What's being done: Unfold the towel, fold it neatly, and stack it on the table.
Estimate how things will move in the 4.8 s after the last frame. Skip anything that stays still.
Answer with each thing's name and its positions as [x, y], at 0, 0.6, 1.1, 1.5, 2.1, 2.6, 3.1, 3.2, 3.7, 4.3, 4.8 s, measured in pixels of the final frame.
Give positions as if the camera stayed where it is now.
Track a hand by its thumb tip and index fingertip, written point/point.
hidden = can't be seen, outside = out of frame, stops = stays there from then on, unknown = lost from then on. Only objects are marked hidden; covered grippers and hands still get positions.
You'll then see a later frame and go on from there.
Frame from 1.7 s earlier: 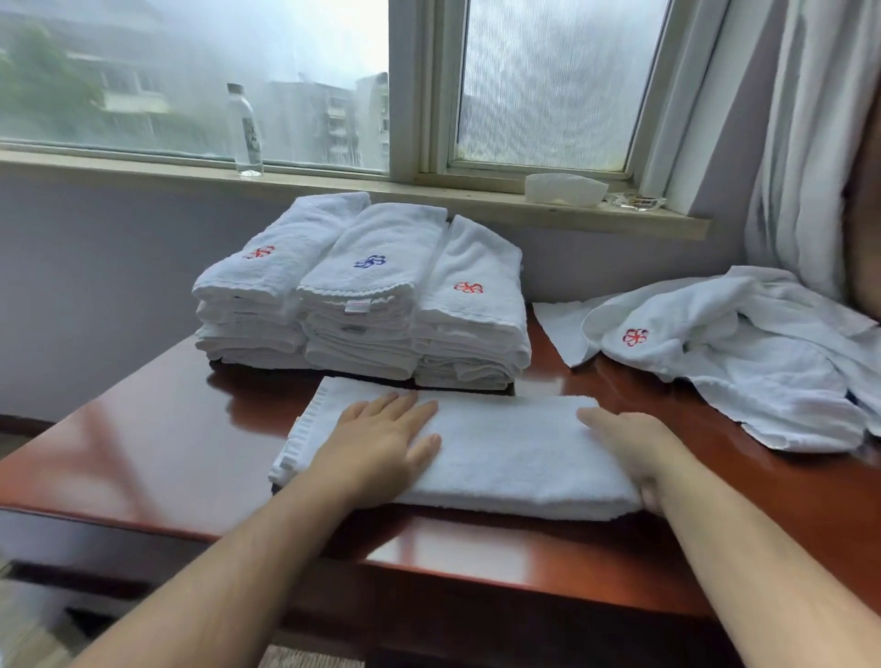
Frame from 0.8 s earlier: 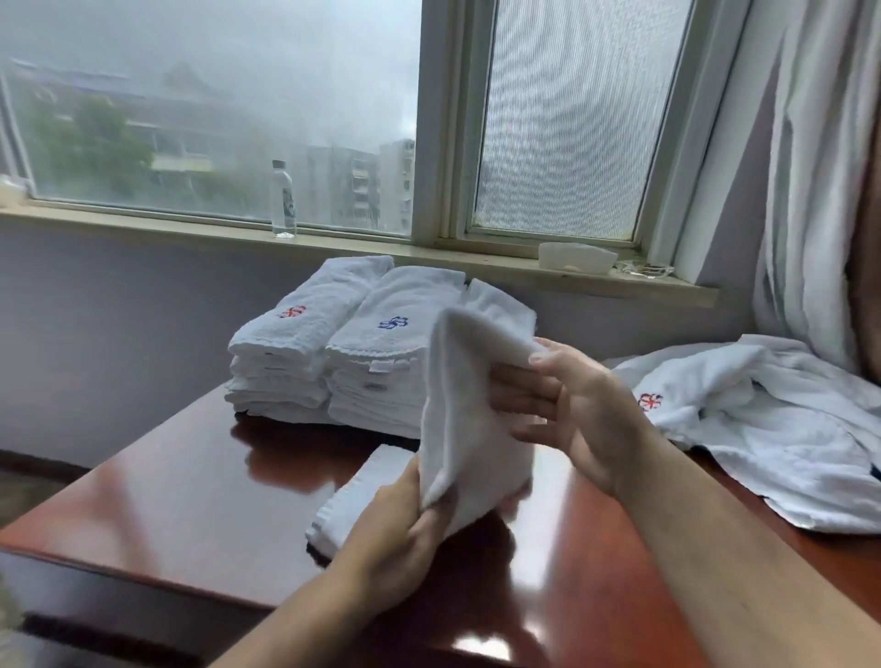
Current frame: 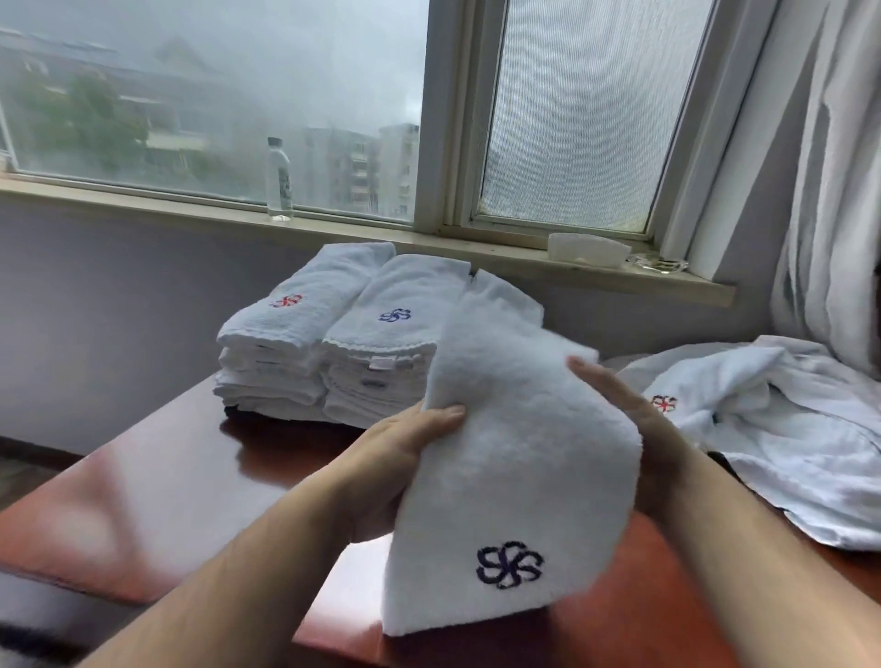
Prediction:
white towel with blue flower logo: [516, 461] [530, 379] [500, 329] [510, 342] [515, 351] [494, 325] stops
white waffle-textured towel: [819, 482] [819, 482] [819, 482] [819, 482] [819, 482] [819, 482] [819, 482] [819, 482] [793, 440] [727, 452] [724, 487]
crumpled white towels with red logos: [736, 383] [736, 383] [736, 383] [736, 383] [736, 383] [736, 383] [736, 383] [736, 383] [736, 383] [736, 383] [707, 392]
left hand: [462, 419]/[489, 416] [491, 373]/[496, 370] [476, 312]/[461, 318] [486, 320]/[457, 289] [503, 333]/[488, 312] [512, 333]/[503, 326] [658, 435]/[669, 430] [655, 438]/[662, 431] [675, 460]/[668, 425] [667, 397]/[676, 394] [706, 477]/[705, 401]
right hand: [569, 359]/[530, 370] [579, 269]/[546, 282] [517, 281]/[515, 297] [510, 290]/[524, 305] [475, 291]/[476, 285] [555, 324]/[552, 327] [721, 452]/[711, 457] [731, 448]/[721, 453] [765, 473]/[831, 473] [743, 428]/[749, 464] [767, 422]/[750, 419]

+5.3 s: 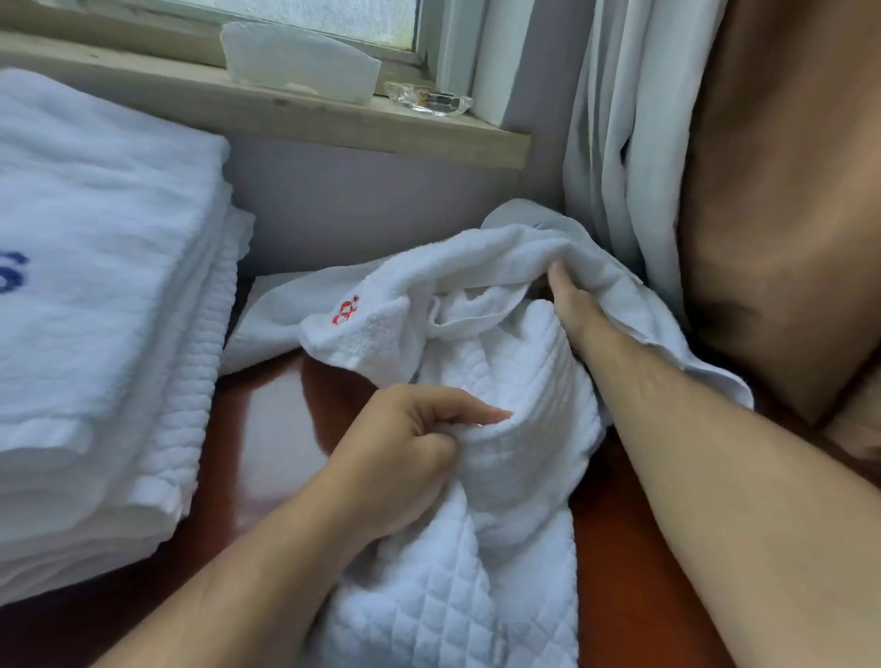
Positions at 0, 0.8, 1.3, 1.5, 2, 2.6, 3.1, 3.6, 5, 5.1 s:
white waffle-textured towel: [482, 489] [483, 580] [474, 469] [472, 469] [514, 583] outside [505, 622] outside outside outside
crumpled white towels with red logos: [482, 269] [506, 303] [494, 261] [503, 266] [528, 292] [635, 424] stops
left hand: [435, 443]/[510, 420] [498, 499]/[493, 375] [412, 429]/[449, 330] [415, 419]/[440, 326] [354, 498]/[483, 501] [378, 512]/[392, 402] [478, 522]/[423, 439] [416, 514]/[402, 503] outside outside
right hand: [551, 255]/[534, 284] [541, 341]/[533, 402] [531, 240]/[515, 272] [539, 257]/[555, 275] [569, 311]/[550, 309] [610, 407]/[623, 462] [594, 391]/[595, 411] [677, 572]/[619, 457] [796, 554]/[821, 537] [842, 403]/[839, 391]

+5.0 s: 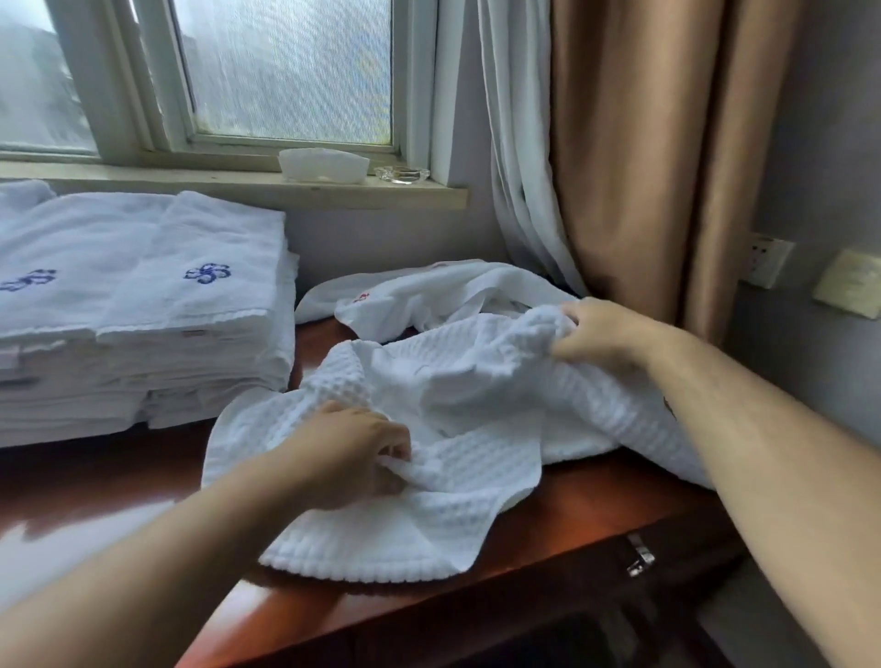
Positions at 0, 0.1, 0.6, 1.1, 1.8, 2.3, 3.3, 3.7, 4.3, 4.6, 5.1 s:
white waffle-textured towel: [447, 420] [453, 423] [456, 457] [455, 495] [495, 490] [487, 494] [452, 504] [448, 491] [411, 492] [402, 508] [408, 507]
left hand: [408, 477]/[401, 457] [382, 491]/[373, 476] [405, 443]/[411, 404] [405, 436]/[422, 419] [485, 426]/[460, 404] [476, 421]/[456, 400] [386, 440]/[399, 423] [175, 450]/[133, 444] outside outside/[20, 597] [195, 440]/[159, 459]
right hand: [550, 352]/[563, 346] [588, 297]/[592, 294] [503, 412]/[537, 432] [501, 388]/[529, 415] [522, 376]/[556, 349] [559, 387]/[560, 371] [422, 401]/[438, 383] [246, 454]/[258, 407] [278, 450]/[294, 454] [222, 499]/[239, 450] [266, 488]/[276, 492]

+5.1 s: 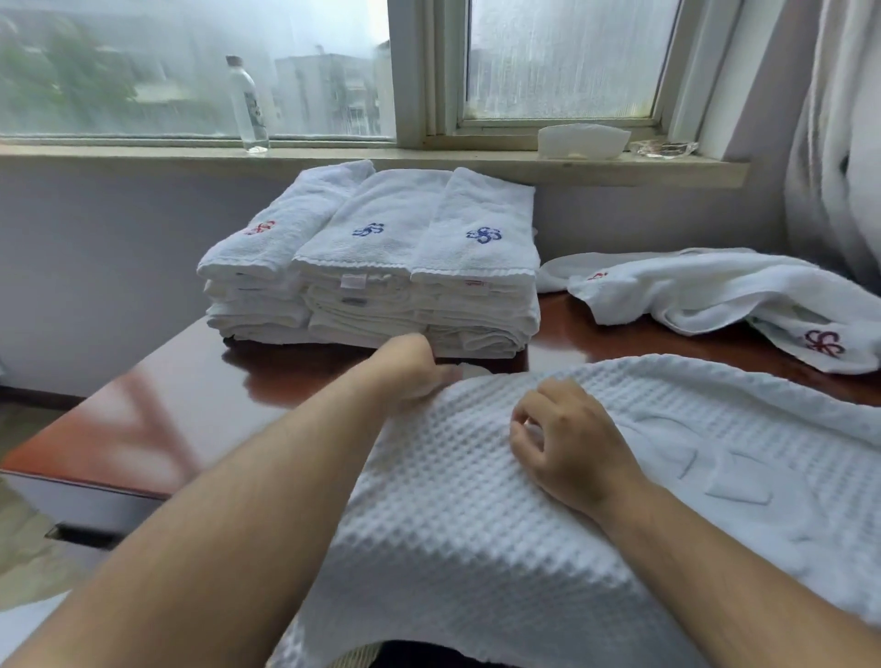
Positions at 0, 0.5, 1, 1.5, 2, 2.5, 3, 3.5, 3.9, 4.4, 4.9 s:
white waffle-textured towel: [647, 489] [623, 491] [608, 495] [578, 505] [669, 517] [707, 503] [713, 502] [705, 503] [717, 509] [724, 518] [732, 514]
left hand: [457, 371]/[430, 379] [359, 301]/[353, 305] [378, 416]/[362, 378] [428, 415]/[420, 366] [711, 423]/[711, 395] [730, 390]/[717, 370] [757, 399]/[730, 356] [823, 431]/[815, 437] [840, 467]/[823, 476] outside/[851, 509] outside/[880, 494]
right hand: [517, 424]/[524, 431] [514, 423]/[518, 422] [486, 431]/[488, 399] [527, 407]/[537, 416] [871, 443]/outside [823, 357]/[846, 333] outside outside outside outside outside

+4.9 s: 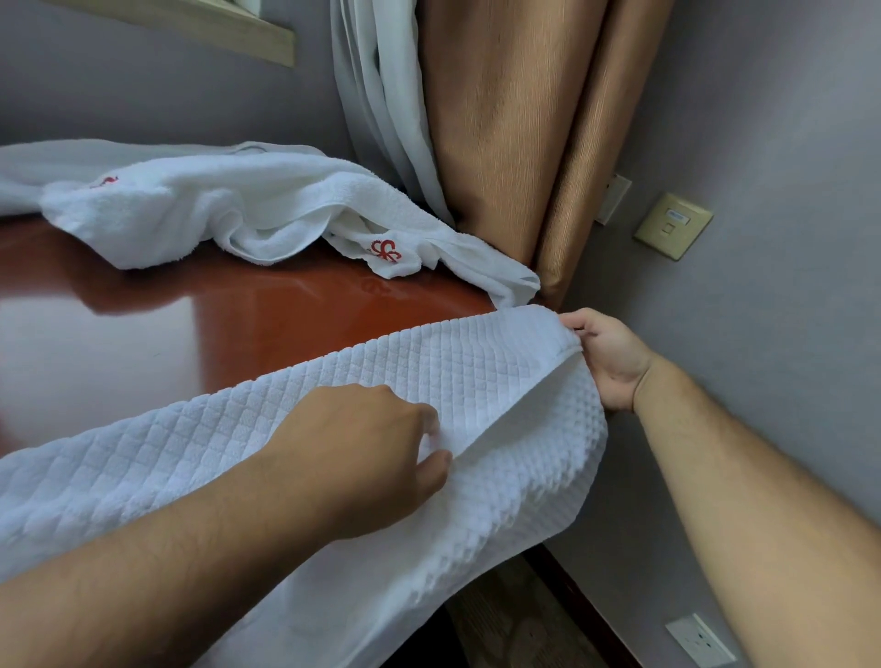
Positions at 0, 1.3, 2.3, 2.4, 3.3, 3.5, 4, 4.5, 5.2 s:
white waffle-textured towel: [337, 475] [337, 479] [332, 478] [332, 480] [274, 593] [209, 628] [113, 628] outside outside
left hand: [451, 436]/[437, 411] [457, 466]/[454, 420] [467, 480]/[444, 459] [465, 457]/[440, 460] outside unknown
right hand: [553, 321]/[520, 334] [568, 343]/[589, 379] [524, 317]/[523, 314] [468, 339]/[491, 329] outside/[14, 491] outside outside outside outside

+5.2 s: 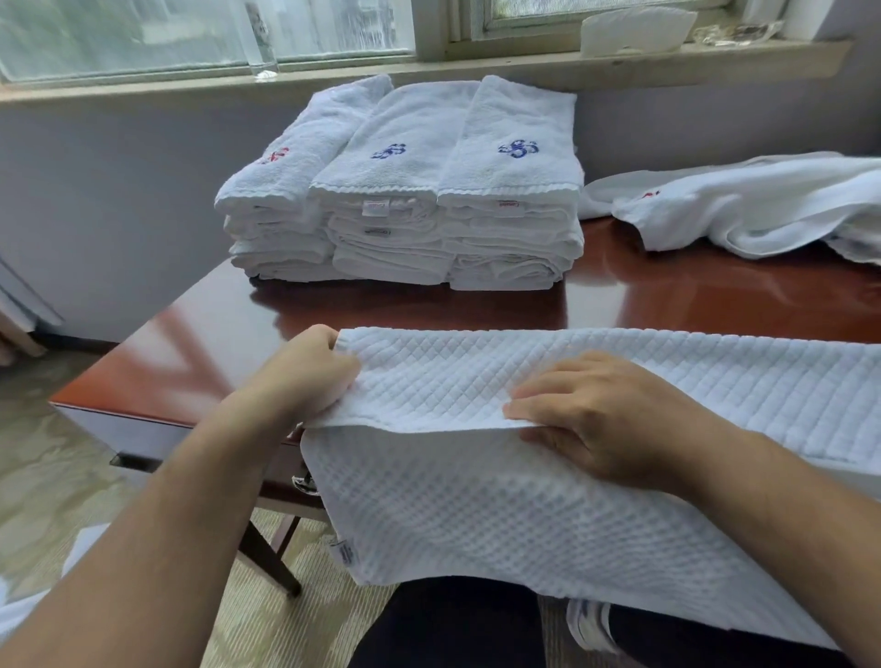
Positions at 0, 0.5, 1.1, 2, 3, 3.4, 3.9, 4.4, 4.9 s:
white waffle-textured towel: [619, 468] [621, 461] [639, 446] [569, 438] [570, 399] [567, 373] [585, 371] [701, 418] [695, 384]
left hand: [342, 362]/[352, 358] [488, 377]/[466, 337] [441, 340]/[425, 301] [339, 477]/[354, 488] [373, 302]/[364, 340] [384, 297]/[369, 310] [494, 303]/[488, 283] [615, 367]/[597, 357] [612, 309]/[590, 313]
right hand: [521, 429]/[508, 412] [599, 376]/[624, 340] [599, 361]/[613, 317] [420, 506]/[437, 448] [520, 365]/[565, 391] [514, 309]/[544, 327] [522, 324]/[547, 334] [666, 444]/[673, 418] [741, 289]/[761, 326]

